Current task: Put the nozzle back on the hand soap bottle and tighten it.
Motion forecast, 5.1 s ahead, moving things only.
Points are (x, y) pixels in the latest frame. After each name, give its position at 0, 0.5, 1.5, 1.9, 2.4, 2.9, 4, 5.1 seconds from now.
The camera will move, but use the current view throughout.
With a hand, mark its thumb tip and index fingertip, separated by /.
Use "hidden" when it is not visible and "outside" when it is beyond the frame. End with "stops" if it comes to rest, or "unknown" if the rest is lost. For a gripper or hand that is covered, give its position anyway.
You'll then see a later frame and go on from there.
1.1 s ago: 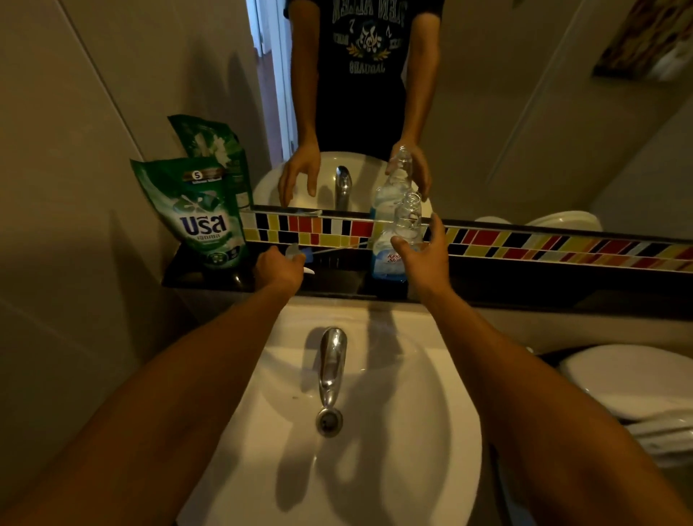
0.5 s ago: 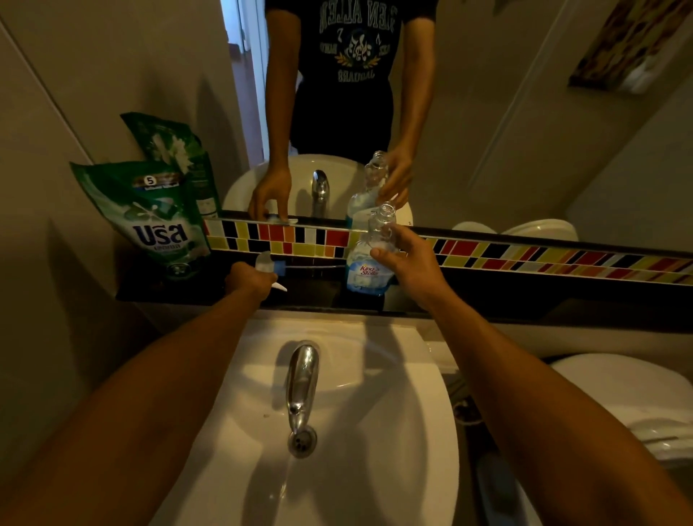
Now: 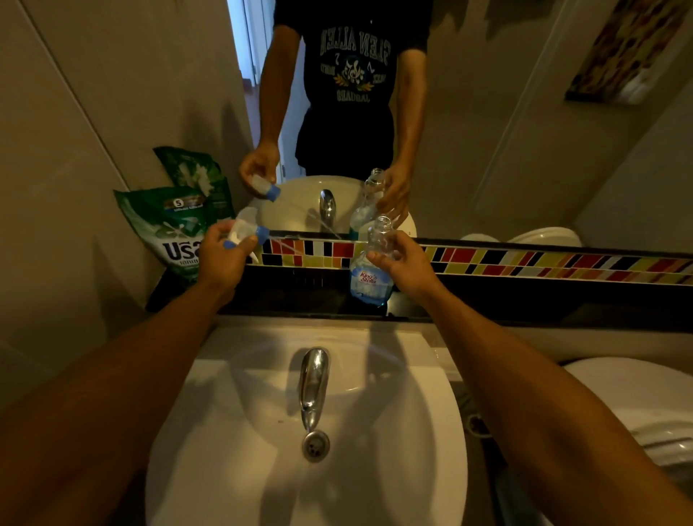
clear bottle with blue label: (372, 271) (386, 274) (388, 283) (371, 273) (365, 273) (366, 276) (360, 277) (347, 273)
white and blue spray nozzle: (247, 228) (220, 92) (326, 74) (342, 150) (341, 162) (338, 161) (332, 153) (328, 148)
left hand: (255, 239)/(239, 228) (234, 102)/(216, 72) (320, 96)/(324, 47) (333, 171)/(342, 129) (348, 186)/(344, 148) (347, 187)/(336, 150) (332, 169)/(303, 111) (337, 186)/(301, 147)
right hand: (372, 252)/(377, 239) (377, 248)/(382, 230) (368, 253)/(378, 243) (351, 240)/(360, 224) (346, 240)/(353, 223) (344, 242)/(351, 224) (333, 240)/(346, 226) (332, 229)/(336, 214)

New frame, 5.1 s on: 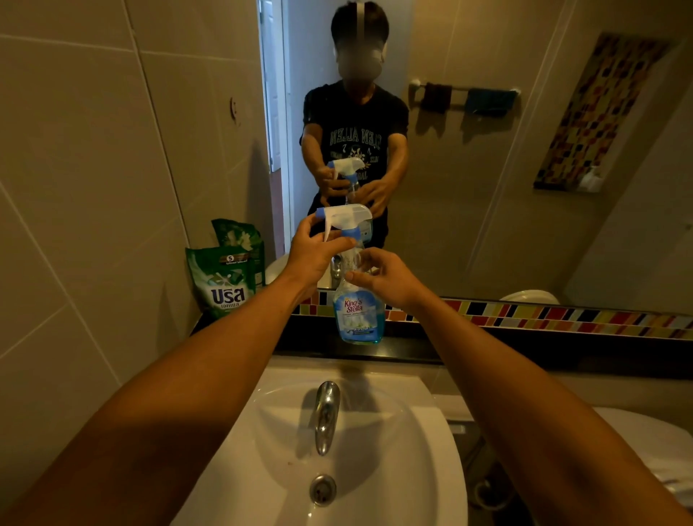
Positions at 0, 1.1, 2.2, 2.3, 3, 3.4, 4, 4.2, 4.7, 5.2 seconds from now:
clear bottle with blue label: (358, 305) (354, 309) (359, 312) (359, 311) (361, 314) (361, 316) (367, 314) (376, 316) (382, 313) (382, 313)
white and blue spray nozzle: (348, 219) (341, 223) (341, 230) (340, 229) (340, 230) (340, 231) (357, 236) (372, 242) (385, 261) (385, 265)
left hand: (353, 243)/(329, 218) (348, 244)/(328, 227) (346, 248)/(335, 232) (346, 247)/(335, 231) (353, 244)/(336, 231) (355, 248)/(339, 232) (366, 256)/(347, 234) (337, 289)/(329, 276) (370, 332)/(375, 316) (374, 328)/(375, 313)
right hand: (349, 272)/(351, 263) (341, 278)/(345, 269) (344, 284)/(349, 275) (344, 283)/(348, 274) (346, 284)/(349, 277) (346, 284)/(348, 276) (357, 288)/(360, 281) (368, 289)/(371, 280) (380, 299)/(380, 288) (384, 300)/(381, 288)

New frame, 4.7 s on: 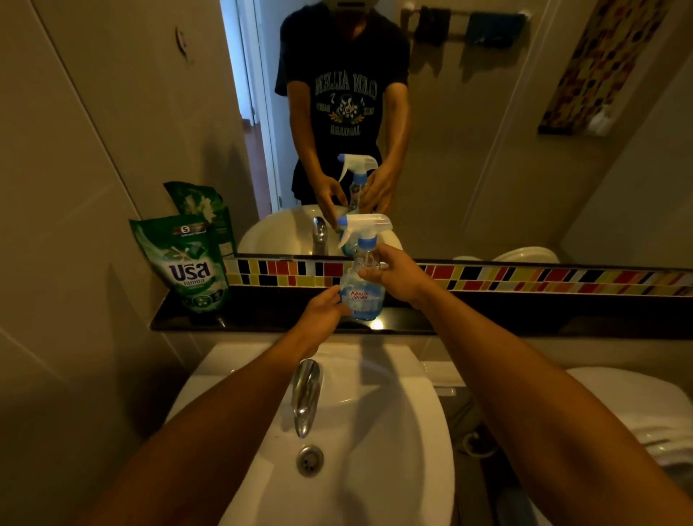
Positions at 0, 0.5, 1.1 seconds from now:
right hand: (360, 271)/(360, 258) (366, 271)/(363, 257) (366, 270)/(367, 245)

